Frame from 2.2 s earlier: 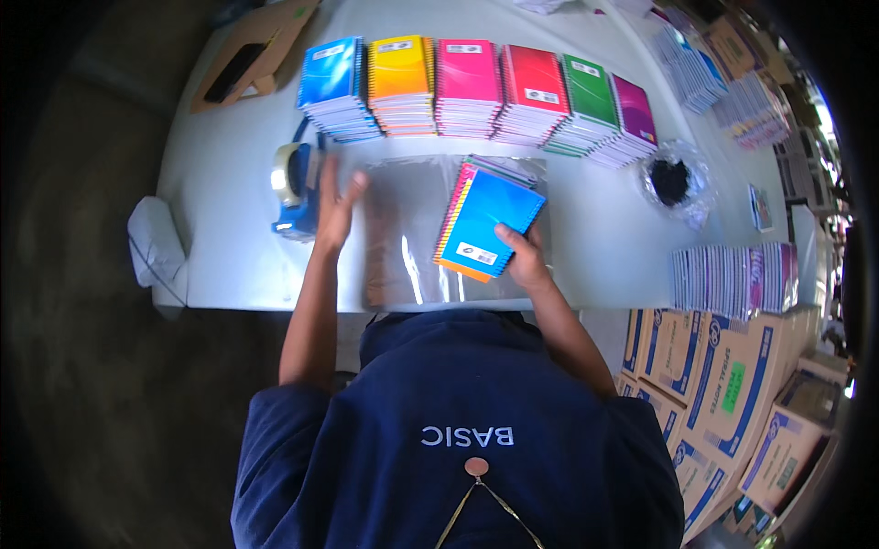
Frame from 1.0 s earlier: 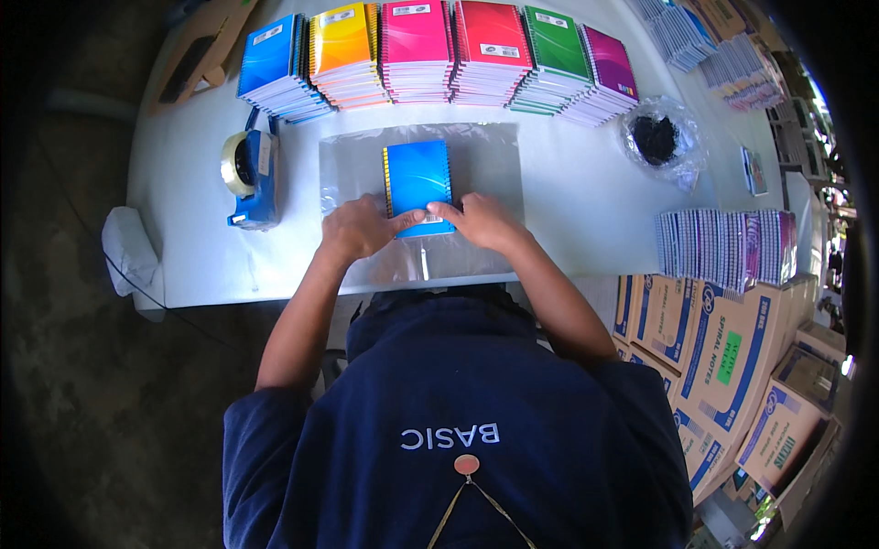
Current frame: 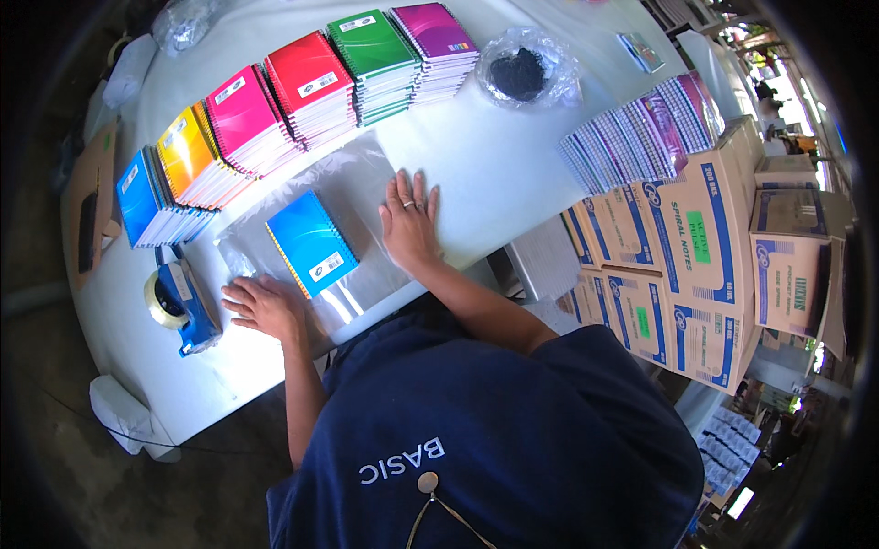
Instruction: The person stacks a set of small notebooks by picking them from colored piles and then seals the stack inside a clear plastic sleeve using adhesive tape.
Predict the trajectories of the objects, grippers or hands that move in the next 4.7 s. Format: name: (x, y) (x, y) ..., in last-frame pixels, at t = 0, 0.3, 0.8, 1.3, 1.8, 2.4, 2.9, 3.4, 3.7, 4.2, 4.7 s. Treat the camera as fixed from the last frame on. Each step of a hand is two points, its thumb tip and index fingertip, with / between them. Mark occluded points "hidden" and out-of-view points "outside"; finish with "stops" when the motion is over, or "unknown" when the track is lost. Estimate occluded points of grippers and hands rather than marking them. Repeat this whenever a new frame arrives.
left hand: (264, 276)/(235, 278) (265, 276)/(246, 268) (270, 275)/(254, 269) (268, 274)/(254, 265) (269, 277)/(253, 269) (272, 275)/(255, 268) (322, 318)/(368, 319) (316, 314)/(332, 311) (318, 316)/(321, 321) (305, 284)/(301, 289) (322, 275)/(284, 223)
right hand: (384, 211)/(391, 186) (382, 213)/(378, 204) (385, 180)/(389, 175) (389, 197)/(391, 201) (386, 189)/(387, 190) (373, 188)/(384, 187) (411, 233)/(409, 253) (416, 235)/(412, 255) (375, 206)/(377, 205) (328, 243)/(339, 242) (317, 262)/(329, 256)

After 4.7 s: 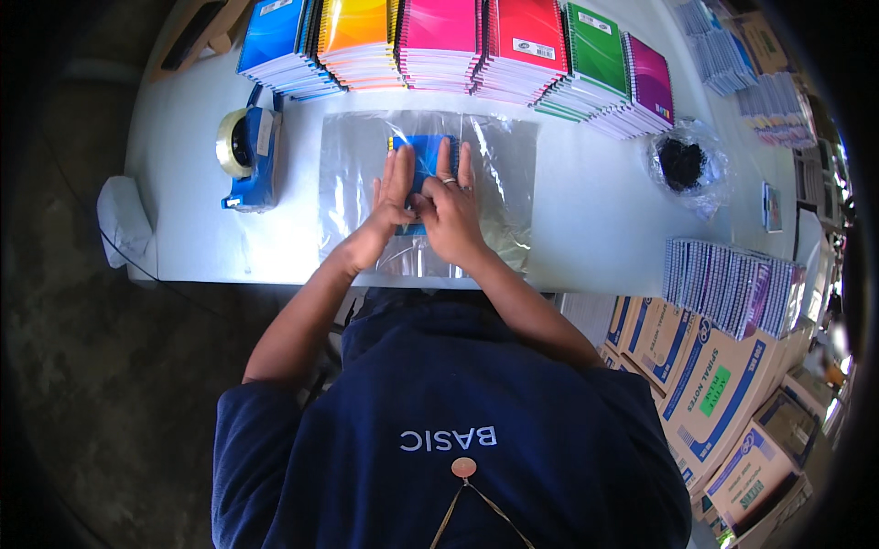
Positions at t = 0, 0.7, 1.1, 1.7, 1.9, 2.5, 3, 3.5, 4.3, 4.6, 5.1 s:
clear plastic wrapping sheet: (426, 192) (425, 186) (425, 188) (423, 191) (423, 188) (425, 187) (426, 182) (427, 171) (428, 167) (416, 172) (420, 166)
left hand: (417, 215)/(410, 143) (423, 109)/(408, 104) (409, 194)/(412, 147) (432, 293)/(431, 246) (233, 189)/(223, 182) (208, 173)/(220, 174) (395, 158)/(373, 140) (418, 181)/(404, 143) (441, 152)/(444, 138) (424, 198)/(439, 182) (238, 179)/(248, 182)
right hand: (415, 198)/(430, 200) (414, 197)/(429, 197) (417, 196)/(430, 200) (413, 204)/(426, 206) (423, 207)/(429, 209) (427, 202)/(422, 144) (438, 178)/(492, 127) (444, 151)/(459, 122) (437, 198)/(426, 169) (444, 188)/(462, 161) (444, 182)/(456, 150)

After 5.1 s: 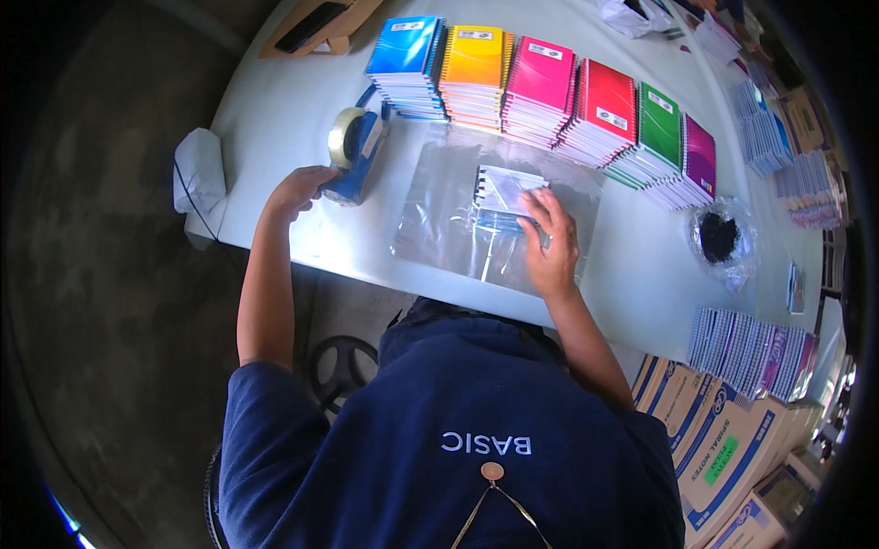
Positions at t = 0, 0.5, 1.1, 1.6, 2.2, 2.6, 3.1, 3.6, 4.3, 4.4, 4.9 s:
stack of spiral notebooks with blue cover: (508, 199) (509, 200) (504, 192) (502, 195) (503, 193) (498, 192) (493, 193) (477, 182) (487, 197) stops
clear plastic wrapping sheet: (508, 199) (509, 200) (504, 192) (502, 195) (503, 193) (498, 192) (493, 193) (477, 182) (487, 197) stops
left hand: (330, 171)/(336, 177) (381, 146)/(402, 163) (474, 219)/(474, 249) (487, 200)/(482, 225) (330, 170)/(328, 176) (306, 213)/(309, 217) (506, 204)/(504, 232) (492, 232)/(497, 229) (450, 214)/(431, 149) (472, 213)/(454, 169) (511, 235)/(482, 169)
right hand: (523, 218)/(542, 191) (521, 221)/(540, 195) (523, 220)/(505, 189) (512, 221)/(498, 185) (523, 218)/(529, 178) (520, 217)/(538, 175) (514, 225)/(511, 191) (489, 194)/(527, 129) (472, 236)/(532, 170) (489, 199)/(530, 163) (483, 233)/(509, 190)

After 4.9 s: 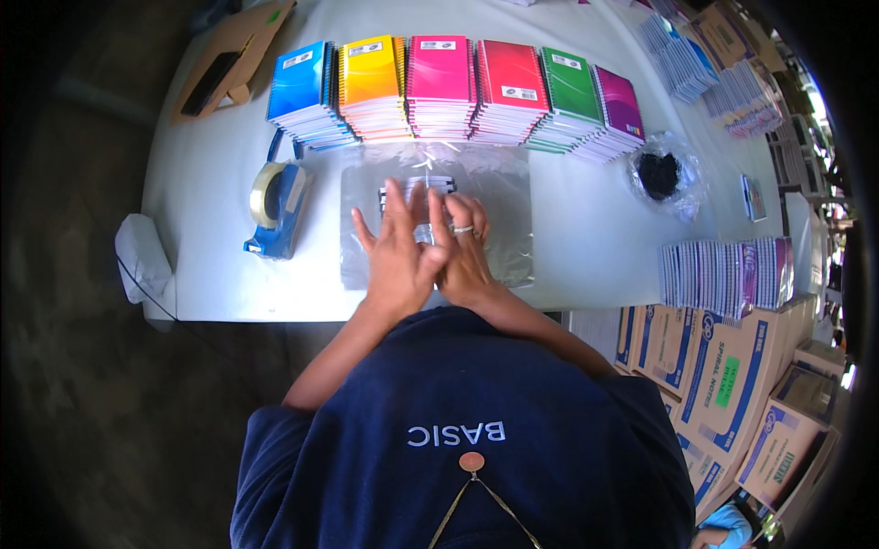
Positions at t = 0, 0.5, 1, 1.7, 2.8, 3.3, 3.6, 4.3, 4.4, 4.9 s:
stack of spiral notebooks with blue cover: (418, 206) (418, 206) (419, 201) (413, 210) (411, 213) (438, 252) (584, 253) (644, 235) (687, 243) (772, 281)
clear plastic wrapping sheet: (418, 206) (418, 206) (419, 201) (413, 210) (411, 213) (438, 252) (584, 253) (644, 235) (687, 243) (772, 281)
blue tape dispenser: (276, 209) (276, 209) (276, 209) (280, 205) (296, 204) stops
left hand: (445, 240)/(401, 183) (373, 123)/(367, 96) (422, 190)/(419, 181) (261, 232)/(250, 228) (424, 230)/(424, 262) (404, 230)/(391, 229) (542, 221)/(544, 168) (609, 253)/(613, 227) (590, 247)/(591, 224) (482, 242)/(475, 227)
right hand: (419, 245)/(432, 196) (428, 234)/(419, 213) (429, 229)/(417, 210) (432, 221)/(436, 194) (434, 230)/(418, 197) (454, 312)/(443, 293) (532, 305)/(597, 256) (619, 238)/(645, 235) (646, 252)/(686, 237) (737, 283)/(761, 274)

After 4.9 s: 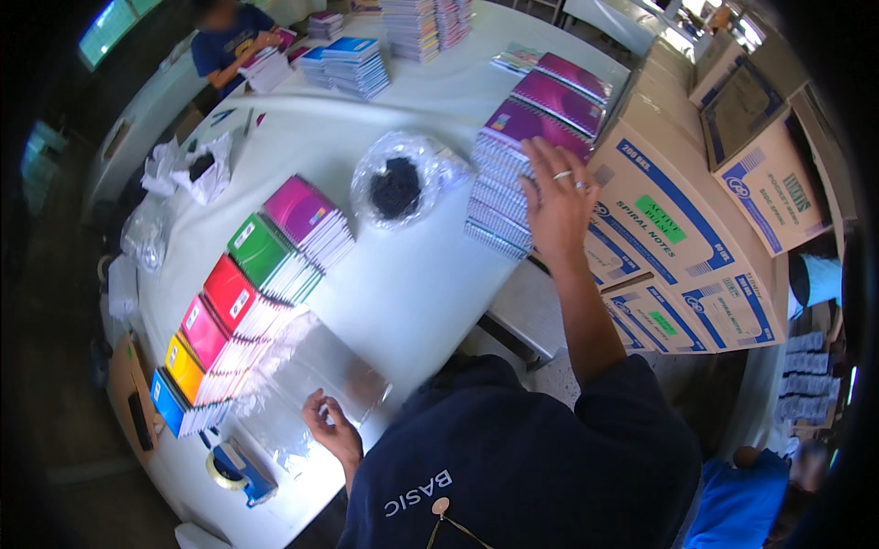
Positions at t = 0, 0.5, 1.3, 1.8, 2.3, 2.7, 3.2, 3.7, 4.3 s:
purple spiral notebooks: (298, 209) (298, 209) (296, 208) (307, 202) (337, 299) (370, 299) (356, 302) (379, 313) (364, 329)
green spiral notebooks: (260, 248) (260, 248) (260, 248) (260, 248) (260, 248) (259, 245) (255, 246) (276, 253) (347, 370)
left hand: (329, 399)/(320, 393) (315, 420)/(279, 416) (284, 358)/(256, 333) (313, 288)/(297, 265) (317, 283)/(302, 267) (283, 260)/(273, 243) (274, 260)/(270, 251) (259, 264)/(245, 245) (281, 394)/(285, 376)
right hand: (526, 181)/(529, 143) (333, 398)/(312, 363) (314, 200)/(311, 175) (320, 201)/(326, 190) (355, 294)/(342, 277) (376, 287)/(365, 281) (364, 289)/(349, 284) (395, 267)/(362, 285) (360, 353)/(350, 341)

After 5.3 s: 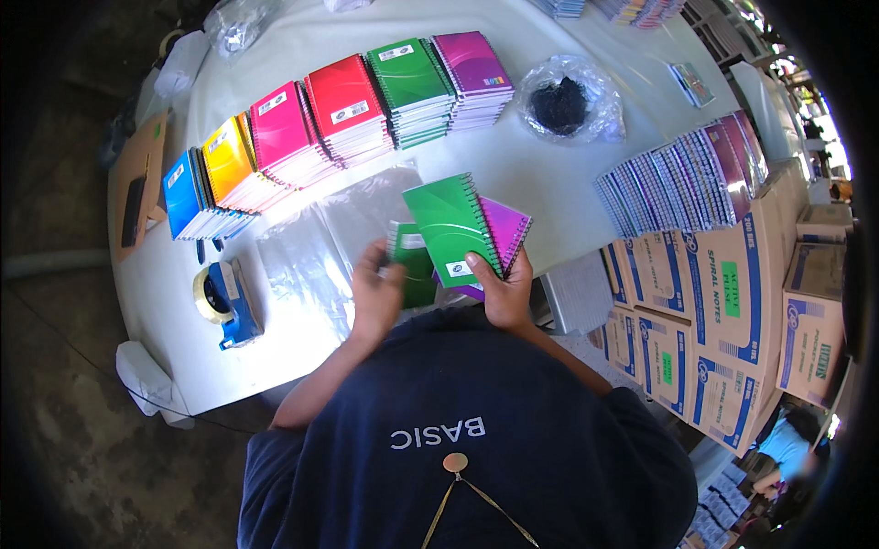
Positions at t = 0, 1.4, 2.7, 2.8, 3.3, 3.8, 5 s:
purple spiral notebooks: (497, 239) (420, 299) (444, 270) (443, 277) (433, 239) hidden (425, 244)
green spiral notebooks: (439, 240) (426, 272) (413, 278) (411, 284) (443, 232) (445, 261) (424, 233)
red spiral notebooks: (343, 96) (343, 96) (343, 96) (343, 96) (346, 97) (434, 214) (423, 221)
left hand: (396, 261)/(394, 240) (360, 242)/(358, 237) (392, 197)/(384, 180) (413, 201)/(404, 166) (349, 113)/(345, 97) (392, 242)/(381, 217) (406, 250)/(407, 214)
right hand: (471, 254)/(479, 230) (446, 249)/(420, 254) (437, 241)/(407, 242) (434, 241)/(406, 242) (467, 218)/(438, 211) (473, 182)/(432, 185) (411, 257)/(429, 218)

